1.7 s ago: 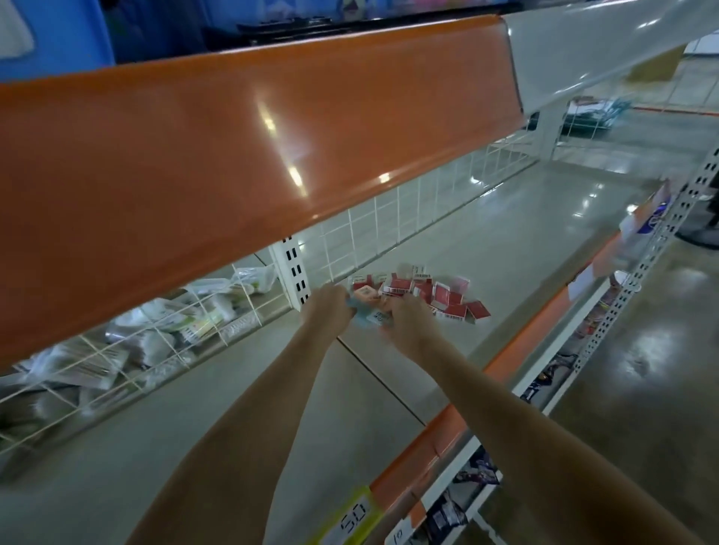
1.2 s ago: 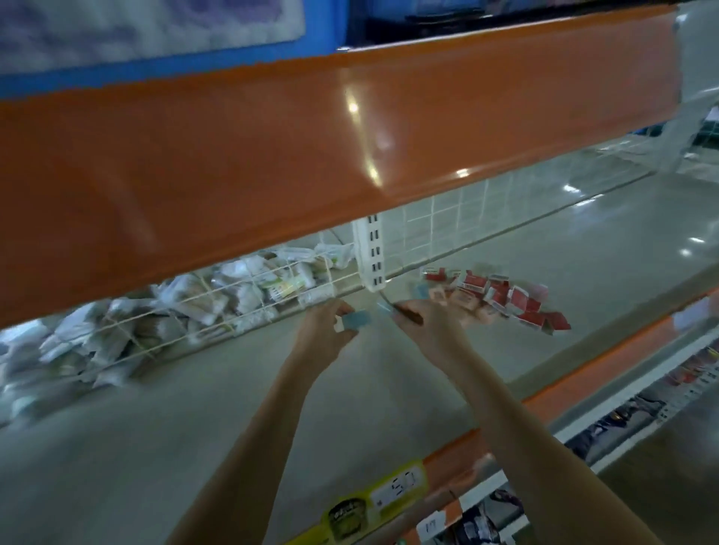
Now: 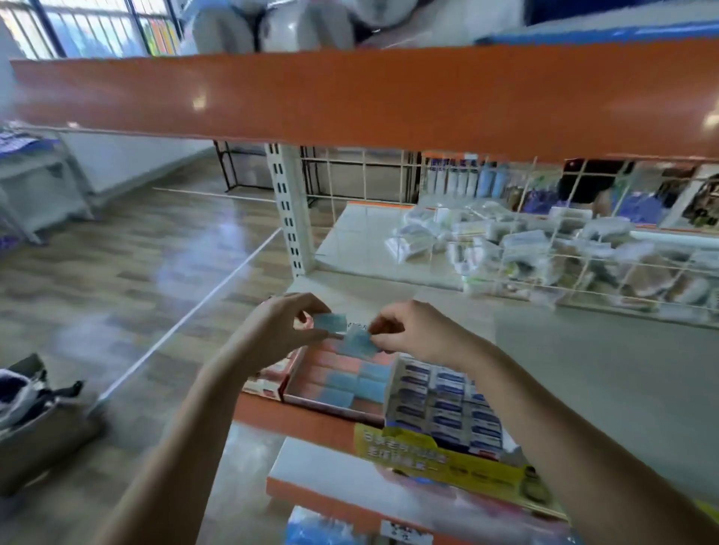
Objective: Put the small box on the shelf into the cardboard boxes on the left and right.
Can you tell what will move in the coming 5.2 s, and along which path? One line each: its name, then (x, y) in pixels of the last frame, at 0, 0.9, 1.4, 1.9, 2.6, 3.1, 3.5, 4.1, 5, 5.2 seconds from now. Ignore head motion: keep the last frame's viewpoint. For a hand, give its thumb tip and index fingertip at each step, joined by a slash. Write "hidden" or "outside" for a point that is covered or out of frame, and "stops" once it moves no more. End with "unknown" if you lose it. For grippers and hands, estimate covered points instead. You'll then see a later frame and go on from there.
light blue eraser: (329, 323) (328, 327) (321, 339) (315, 338) hidden hidden hidden hidden (411, 354) hidden
light blue eraser: (358, 343) (362, 381) (361, 383) (361, 385) hidden hidden hidden hidden hidden hidden
pink eraser: hidden hidden hidden hidden hidden hidden hidden outside (585, 353) (461, 332)
pink eraser: hidden hidden hidden hidden hidden hidden hidden outside (628, 349) (499, 333)
left hand: (332, 338)/(330, 316) (341, 334)/(344, 315) (327, 346)/(334, 327) (327, 340)/(333, 316) outside outside outside outside (564, 339)/(587, 361) (443, 322)/(458, 338)
right hand: (369, 338)/(367, 336) (368, 388)/(365, 384) (369, 388)/(362, 385) (364, 390)/(361, 381) outside outside outside outside (638, 371)/(653, 344) (508, 351)/(515, 325)

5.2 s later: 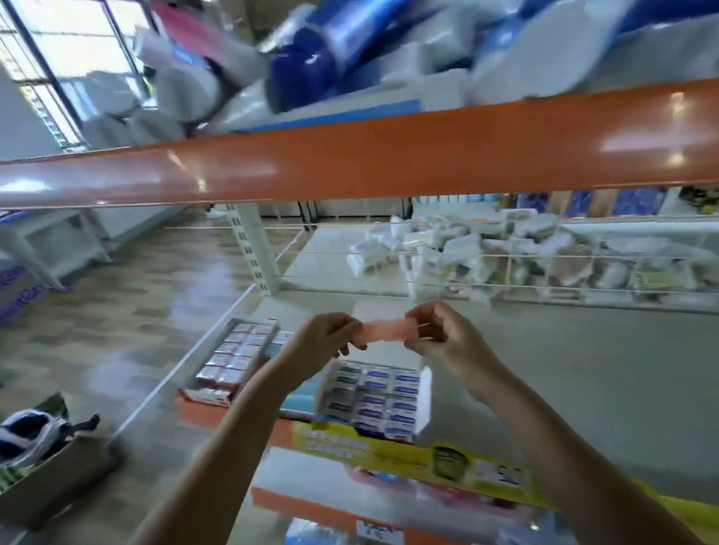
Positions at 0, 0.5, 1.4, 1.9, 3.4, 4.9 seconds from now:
pink eraser: (370, 331) (263, 343) (260, 352) (270, 353) hidden hidden
pink eraser: (400, 329) (262, 345) (258, 353) (261, 353) (252, 349) (252, 349)
left hand: (356, 325)/(365, 337) (253, 335)/(253, 350) (254, 339)/(253, 352) (269, 340)/(268, 349) (319, 345)/(322, 342) outside
right hand: (406, 345)/(406, 321) (298, 347)/(300, 332) (294, 356)/(303, 341) (293, 348)/(307, 332) (329, 350)/(334, 347) outside

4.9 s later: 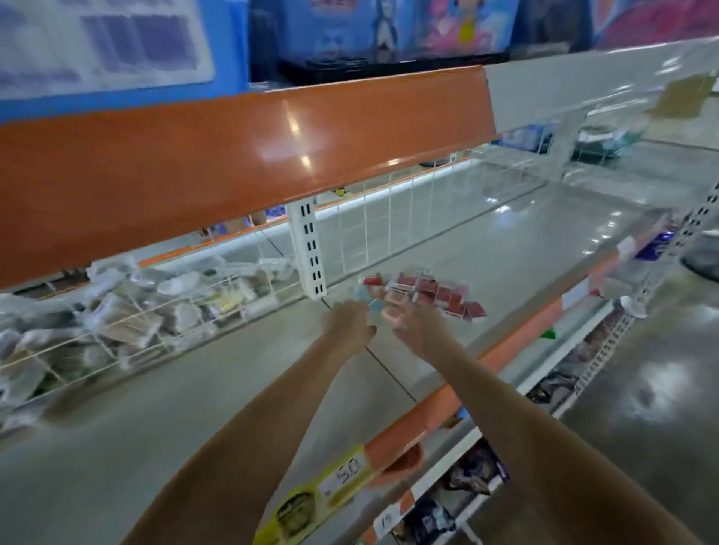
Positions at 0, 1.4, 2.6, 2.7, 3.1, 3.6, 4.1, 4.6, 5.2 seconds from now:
light blue eraser: (375, 307) (11, 473) outside outside outside outside hidden hidden hidden
pink eraser: (393, 314) (65, 448) outside outside outside outside hidden hidden hidden
left hand: (373, 324)/(364, 304) (26, 488)/(19, 446) outside outside outside outside outside (337, 378)/(336, 350) (398, 284)/(404, 268)
right hand: (393, 326)/(398, 315) (80, 458)/(66, 428) outside outside outside outside outside (367, 375)/(367, 342) (483, 313)/(485, 306)

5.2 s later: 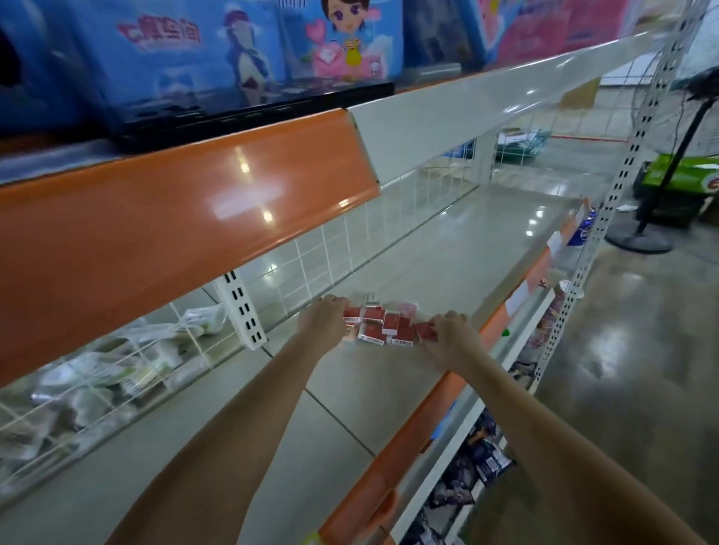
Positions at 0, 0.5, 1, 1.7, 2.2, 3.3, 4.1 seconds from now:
red and white boxed eraser: (352, 314) (335, 323) (160, 449) hidden hidden hidden hidden
red and white boxed eraser: (427, 331) (430, 319) (207, 435) hidden hidden hidden hidden
left hand: (342, 319)/(347, 299) (328, 322)/(327, 309) (138, 452)/(151, 460) unknown
right hand: (433, 335)/(435, 326) (425, 319)/(428, 313) (235, 409)/(227, 425) unknown

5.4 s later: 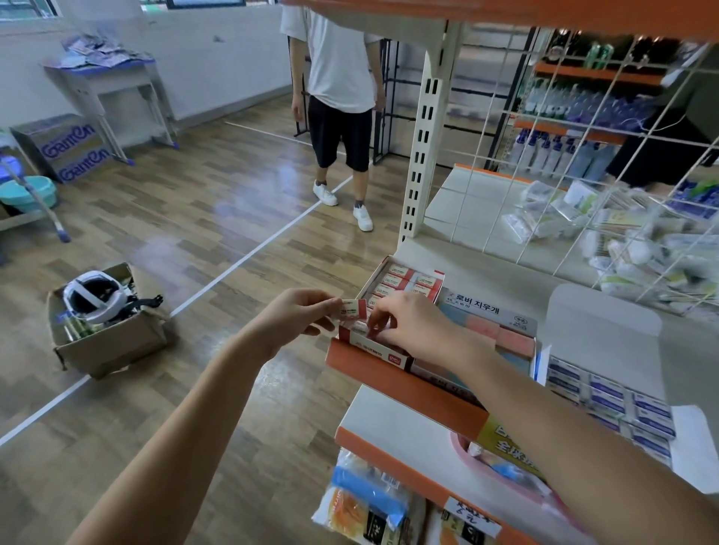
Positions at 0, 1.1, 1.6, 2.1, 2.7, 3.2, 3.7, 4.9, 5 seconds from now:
red and white boxed eraser: (352, 309) (392, 339) (395, 334) (394, 338) (396, 338) (396, 338) hidden hidden hidden
left hand: (341, 300)/(348, 308) (400, 326)/(399, 324) (394, 318)/(391, 321) (397, 335)/(395, 329) (390, 331)/(399, 329) (408, 340)/(409, 336) (548, 308)/(540, 290) outside outside
right hand: (373, 331)/(367, 323) (413, 320)/(432, 314) (414, 320)/(434, 317) (415, 319)/(429, 309) (413, 320)/(424, 307) (417, 319)/(427, 306) (567, 316)/(562, 286) outside outside

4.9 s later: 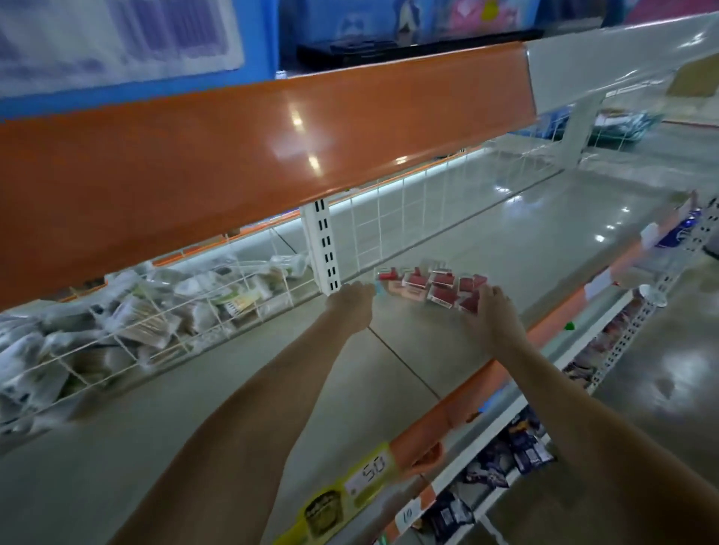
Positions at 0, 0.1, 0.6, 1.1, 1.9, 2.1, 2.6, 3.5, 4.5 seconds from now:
light blue eraser: (379, 289) (379, 289) (383, 296) (312, 322) outside outside hidden hidden outside
red and white boxed eraser: (469, 305) (471, 305) (473, 310) (373, 320) outside outside outside outside outside
left hand: (363, 305)/(369, 287) (363, 298)/(373, 282) (370, 295)/(371, 287) (307, 331)/(307, 310) outside outside unknown
right hand: (462, 311)/(483, 293) (467, 310)/(487, 295) (467, 314)/(477, 306) (371, 331)/(374, 312) outside outside outside outside outside

